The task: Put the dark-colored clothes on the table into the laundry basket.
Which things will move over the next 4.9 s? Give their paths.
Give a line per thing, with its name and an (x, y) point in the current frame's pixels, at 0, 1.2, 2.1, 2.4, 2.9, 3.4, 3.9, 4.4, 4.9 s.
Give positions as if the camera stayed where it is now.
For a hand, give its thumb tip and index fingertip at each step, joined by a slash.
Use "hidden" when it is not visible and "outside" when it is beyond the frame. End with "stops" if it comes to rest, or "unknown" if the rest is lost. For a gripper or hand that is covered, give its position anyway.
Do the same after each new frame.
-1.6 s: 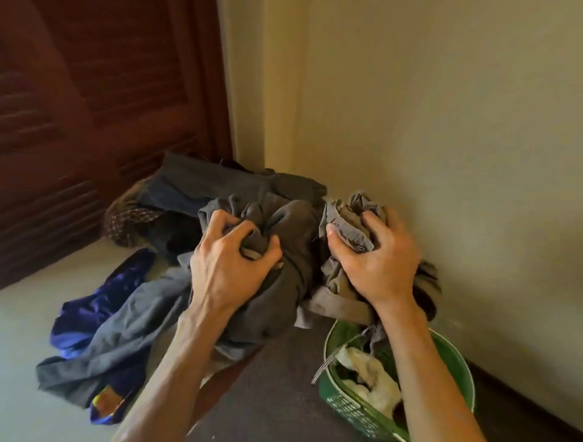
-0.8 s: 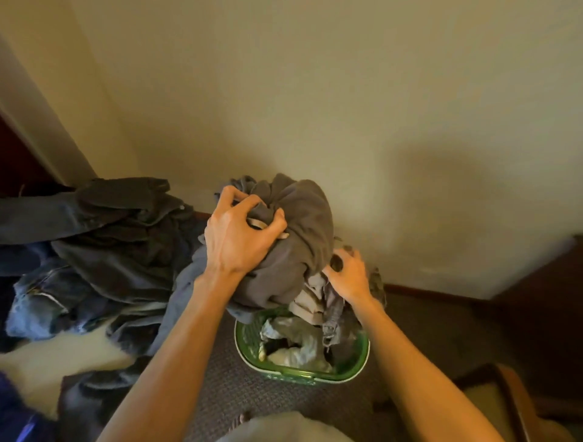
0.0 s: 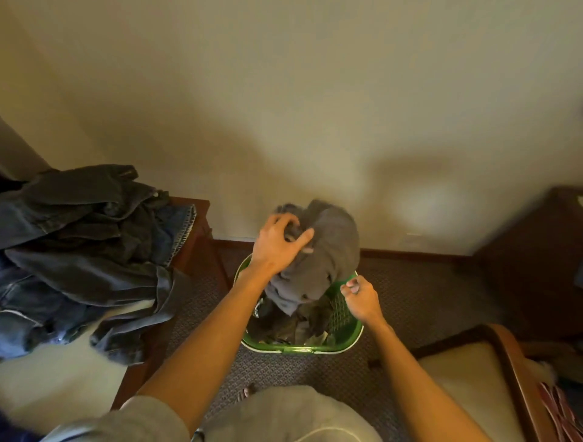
blue jeans: (36, 314) (36, 314) (36, 314) (36, 314) (36, 314) (36, 314) (39, 321) outside outside
dark gray denim jacket: (91, 232) (91, 232) (91, 232) (91, 232) (91, 232) (91, 232) (88, 252) (84, 246) (88, 264)
left hand: (310, 230)/(299, 228) (32, 430)/(25, 431) outside outside outside outside (31, 329)/outside outside (4, 395)/outside
right hand: (343, 289)/(347, 291) (91, 384)/(97, 375) outside outside outside outside (34, 254)/(49, 250) (46, 187)/(57, 185) (75, 330)/(59, 306)

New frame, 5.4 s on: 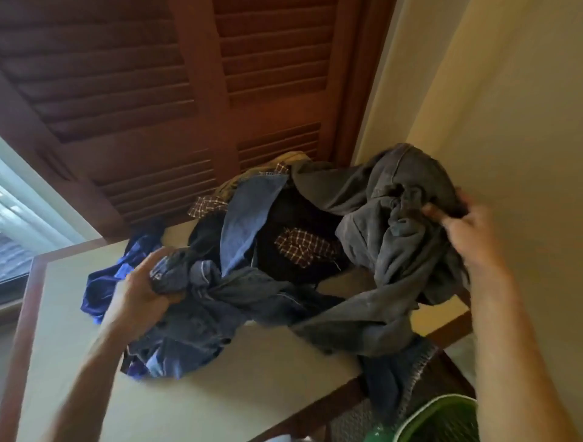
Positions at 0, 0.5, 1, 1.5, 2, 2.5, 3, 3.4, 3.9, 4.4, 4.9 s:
blue jeans: (205, 301) (221, 295) (227, 289) (229, 288) (278, 272) (516, 413) outside outside outside stops
dark gray denim jacket: (396, 242) (352, 266) (346, 245) (342, 248) (372, 248) outside outside outside outside outside outside
left hand: (185, 296)/(189, 251) (290, 297)/(259, 256) (311, 288)/(288, 269) (277, 262)/(270, 271) (308, 235)/(300, 244) (536, 313)/(514, 319) outside outside outside outside outside
right hand: (421, 202)/(429, 188) (359, 288)/(360, 272) (301, 272)/(326, 232) (314, 266)/(325, 251) (364, 236)/(378, 230) outside outside outside outside outside outside

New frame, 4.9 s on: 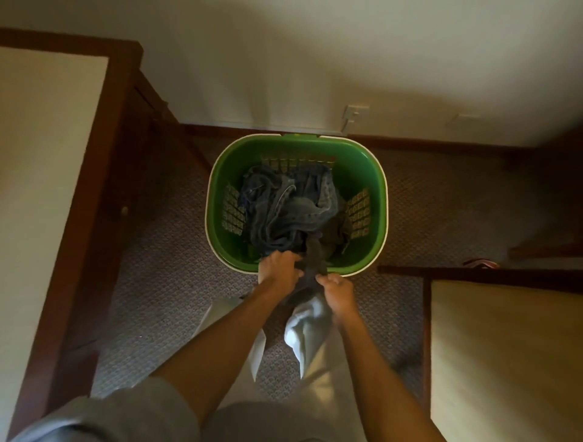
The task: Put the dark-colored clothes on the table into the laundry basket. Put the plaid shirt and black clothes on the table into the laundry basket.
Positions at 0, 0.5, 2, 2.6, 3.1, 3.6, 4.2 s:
dark gray denim jacket: (312, 269) (333, 192) hidden hidden hidden hidden hidden
black garment with white piping: outside outside outside outside (64, 290) (83, 287) (74, 267)
left hand: (301, 269)/(299, 255) (276, 176)/(280, 174) outside outside outside outside outside
right hand: (315, 281)/(315, 288) (337, 182)/(345, 156) outside outside outside outside outside

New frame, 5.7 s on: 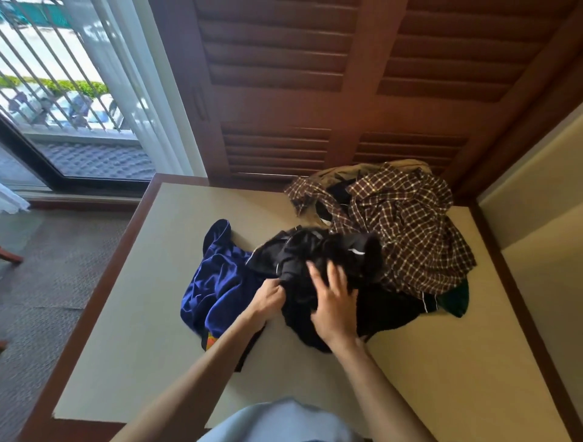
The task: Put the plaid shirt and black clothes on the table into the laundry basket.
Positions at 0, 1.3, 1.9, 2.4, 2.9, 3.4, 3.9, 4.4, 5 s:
shiny blue jersey: (219, 290) (217, 311) (220, 311) (296, 322) (411, 433) outside outside outside outside
black garment with white piping: (323, 283) (308, 293) (314, 311) (377, 385) outside outside outside stops
left hand: (287, 286)/(292, 298) (243, 286)/(232, 272) (227, 260)/(212, 272) (326, 284)/(304, 298) outside outside outside outside (449, 392)/(440, 378)
right hand: (317, 309)/(312, 262) (261, 269)/(283, 246) (282, 280)/(291, 278) (384, 320)/(394, 319) outside outside outside outside (486, 441)/(485, 439)

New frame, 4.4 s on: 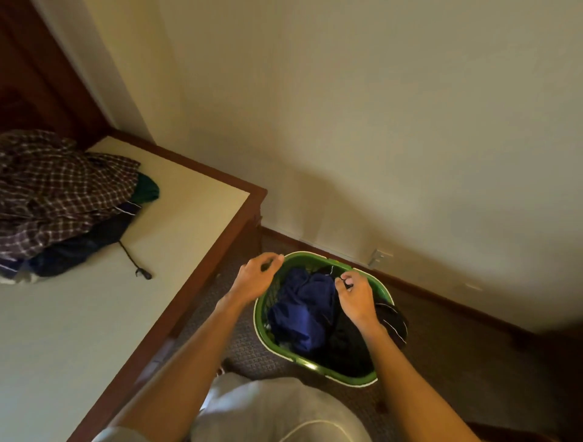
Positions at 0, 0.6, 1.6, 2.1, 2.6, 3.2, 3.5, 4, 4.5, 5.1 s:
brown plaid shirt: (56, 191) (56, 191) (51, 189) (6, 220) outside outside outside outside stops
navy-black jacket with white stripes: (77, 251) (77, 251) (77, 251) (77, 251) (77, 251) (48, 241) (29, 230) (12, 256) (22, 268) (66, 298)
left hand: (282, 257)/(282, 259) (102, 235)/(113, 235) outside outside outside outside outside outside outside (31, 296)/(15, 306)
right hand: (336, 280)/(339, 278) (163, 233)/(170, 233) (43, 225)/(41, 217) outside outside/(14, 187) (52, 258)/(39, 235) (36, 216)/(42, 209) outside outside (53, 258)/(71, 258)

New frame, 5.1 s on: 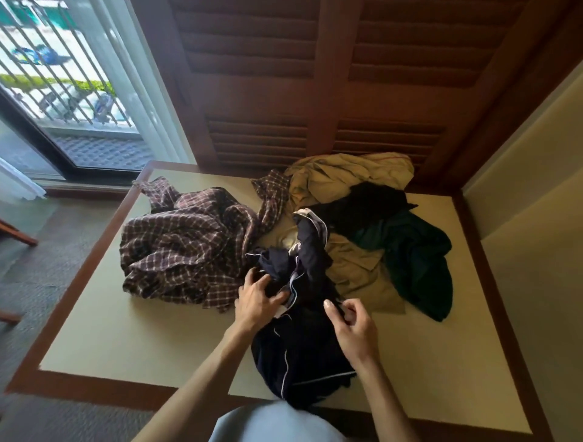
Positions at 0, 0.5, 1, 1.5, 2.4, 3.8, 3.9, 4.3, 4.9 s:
brown plaid shirt: (191, 246) (191, 246) (191, 246) (191, 246) (191, 246) (198, 246) (198, 246) (189, 273) (237, 307)
navy-black jacket with white stripes: (301, 324) (290, 321) (295, 319) (285, 313) (274, 312) (294, 285) (296, 284) (293, 296) (348, 407)
left hand: (291, 292)/(279, 277) (275, 307)/(260, 265) (282, 281)/(258, 256) (271, 316)/(274, 279) (268, 298)/(254, 265) (226, 235)/(209, 235) (225, 234)/(209, 234) (206, 238)/(191, 251) (314, 291)/(285, 295)
right hand: (329, 303)/(335, 308) (293, 249)/(305, 242) (270, 353)/(271, 350) (311, 295)/(317, 291) (292, 323)/(328, 315) (248, 269)/(262, 267) (249, 267)/(263, 267) (268, 260)/(277, 268) (382, 360)/(382, 372)

